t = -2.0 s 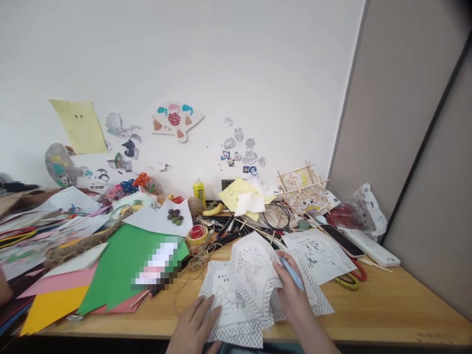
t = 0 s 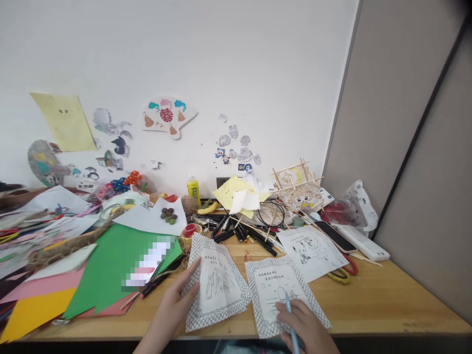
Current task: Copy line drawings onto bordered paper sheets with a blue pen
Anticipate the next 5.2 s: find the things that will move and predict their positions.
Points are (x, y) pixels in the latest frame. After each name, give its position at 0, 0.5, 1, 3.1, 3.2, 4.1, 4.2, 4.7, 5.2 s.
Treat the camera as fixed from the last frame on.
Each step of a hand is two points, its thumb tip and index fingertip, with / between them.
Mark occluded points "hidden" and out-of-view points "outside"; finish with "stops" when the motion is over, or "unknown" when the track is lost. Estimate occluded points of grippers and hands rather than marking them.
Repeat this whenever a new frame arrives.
light blue pen: (291, 323) (331, 322) (323, 321) (303, 285) (309, 285) (312, 304) (315, 300) (317, 293) (270, 292)
bordered sheet with mountain drawing: (216, 283) (270, 260) (275, 303) (260, 270) (260, 276) (262, 283) (263, 284) (267, 282) (249, 276)
bordered sheet with text and sketch: (282, 295) (280, 325) hidden hidden hidden hidden hidden hidden hidden
left hand: (204, 283)/(201, 262) (251, 255)/(243, 231) (246, 292)/(238, 273) (247, 280)/(242, 266) (247, 281)/(243, 267) (240, 281)/(242, 276) (235, 276)/(241, 282) (236, 266)/(241, 277) (252, 270)/(255, 277)
right hand: (288, 332)/(276, 324) (304, 292)/(297, 285) (305, 303)/(306, 290) (285, 268)/(285, 253) (288, 268)/(285, 255) (286, 273)/(283, 263) (288, 271)/(287, 263) (294, 265)/(293, 267) (258, 281)/(258, 270)

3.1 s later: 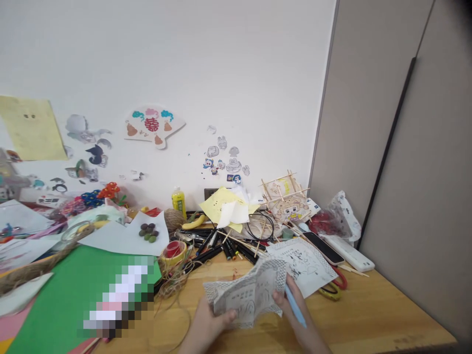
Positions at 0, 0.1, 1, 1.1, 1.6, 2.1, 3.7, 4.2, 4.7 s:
light blue pen: (295, 307) (301, 306) (305, 330) (308, 325) (310, 316) (260, 320) (264, 339) (261, 340) (258, 341)
bordered sheet with mountain drawing: (249, 293) (250, 301) (252, 309) (253, 310) (257, 308) (238, 302) (253, 317) (254, 316) (253, 312)
left hand: (234, 308)/(230, 290) (235, 310)/(231, 291) (226, 310)/(230, 301) (222, 304)/(229, 309) (222, 292)/(228, 304) (241, 296)/(244, 302) (246, 305)/(246, 297) (245, 305)/(245, 301) (242, 304)/(243, 302)
right hand: (276, 289)/(275, 271) (279, 289)/(275, 273) (276, 296)/(274, 283) (279, 293)/(278, 282) (286, 285)/(285, 286) (247, 307)/(247, 293) (248, 322)/(241, 303) (253, 324)/(240, 312) (255, 320)/(240, 314)

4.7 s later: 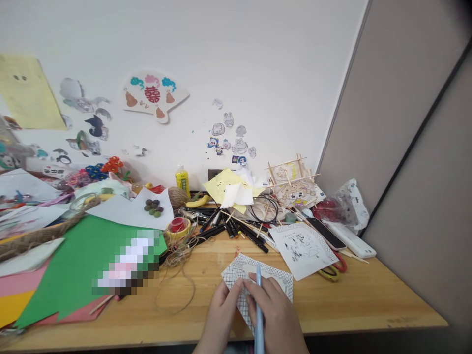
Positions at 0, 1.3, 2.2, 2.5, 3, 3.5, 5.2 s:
bordered sheet with mountain drawing: (254, 285) (257, 284) (258, 280) (259, 280) (259, 280) (259, 280) (263, 278)
left hand: (245, 278)/(245, 276) (245, 285)/(247, 289) (252, 280)/(247, 295) (251, 284)/(248, 298) (248, 278)/(245, 296) (248, 280)/(246, 297) (245, 286)/(254, 288)
right hand: (256, 293)/(242, 286) (256, 294)/(248, 293) (258, 294)/(252, 295) (254, 298)/(248, 295) (257, 300)/(246, 295) (255, 299)/(246, 297) (253, 298)/(241, 283)

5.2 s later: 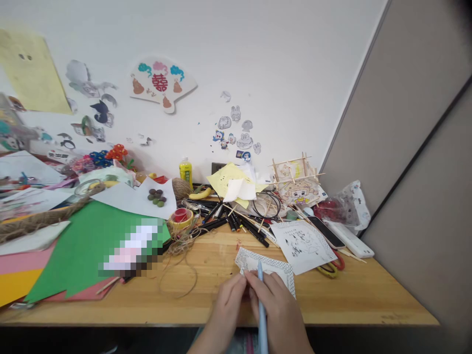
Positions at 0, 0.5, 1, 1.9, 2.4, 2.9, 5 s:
light blue pen: (262, 307) (276, 311) (277, 314) (274, 314) (281, 310) hidden (285, 277)
bordered sheet with mountain drawing: (265, 269) (262, 271) (261, 271) (262, 270) (261, 268) (266, 283) (240, 261)
right hand: (255, 287)/(244, 273) (263, 290)/(254, 284) (268, 291)/(257, 294) (267, 289)/(260, 298) (267, 280)/(262, 290) unknown

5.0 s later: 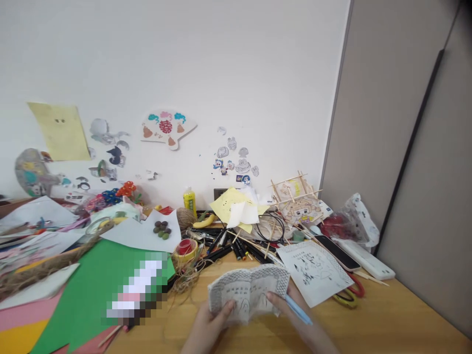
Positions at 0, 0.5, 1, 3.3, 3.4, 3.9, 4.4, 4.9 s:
light blue pen: (298, 310) (302, 299) (244, 256) (268, 261) (272, 257) (294, 251) (271, 271) (289, 250)
bordered sheet with mountain drawing: (249, 294) (250, 314) (213, 258) (206, 259) stops
blank white paper sheets: (243, 214) (243, 214) (243, 214) (239, 229) (240, 230) (265, 230) (242, 264) (257, 255)
left hand: (235, 298)/(237, 295) (228, 307)/(231, 300) (190, 261)/(184, 234) unknown
right hand: (269, 290)/(263, 279) (270, 291)/(262, 286) (230, 257)/(230, 252) (260, 256)/(255, 257) (263, 250)/(259, 251) (278, 238)/(275, 234) (259, 262)/(254, 262) (278, 239)/(274, 235)

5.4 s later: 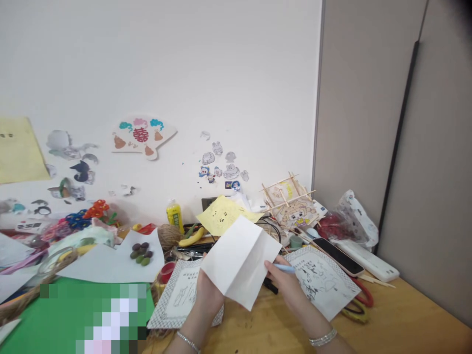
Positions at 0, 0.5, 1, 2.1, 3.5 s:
light blue pen: (285, 268) (290, 263) (297, 254) (281, 272) (317, 256)
blank white paper sheets: (240, 262) (251, 286) (258, 281) (239, 282) (224, 281)
blank white paper sheet: hidden hidden hidden (261, 269) (282, 255)
left hand: (209, 249)/(228, 247) (239, 275)/(249, 267) (237, 269)/(247, 278) (236, 271)/(239, 273) (209, 266)/(212, 262)
right hand: (266, 260)/(263, 254) (268, 256)/(271, 255) (280, 252)/(281, 253) (266, 262)/(269, 273) (298, 248)/(295, 246)

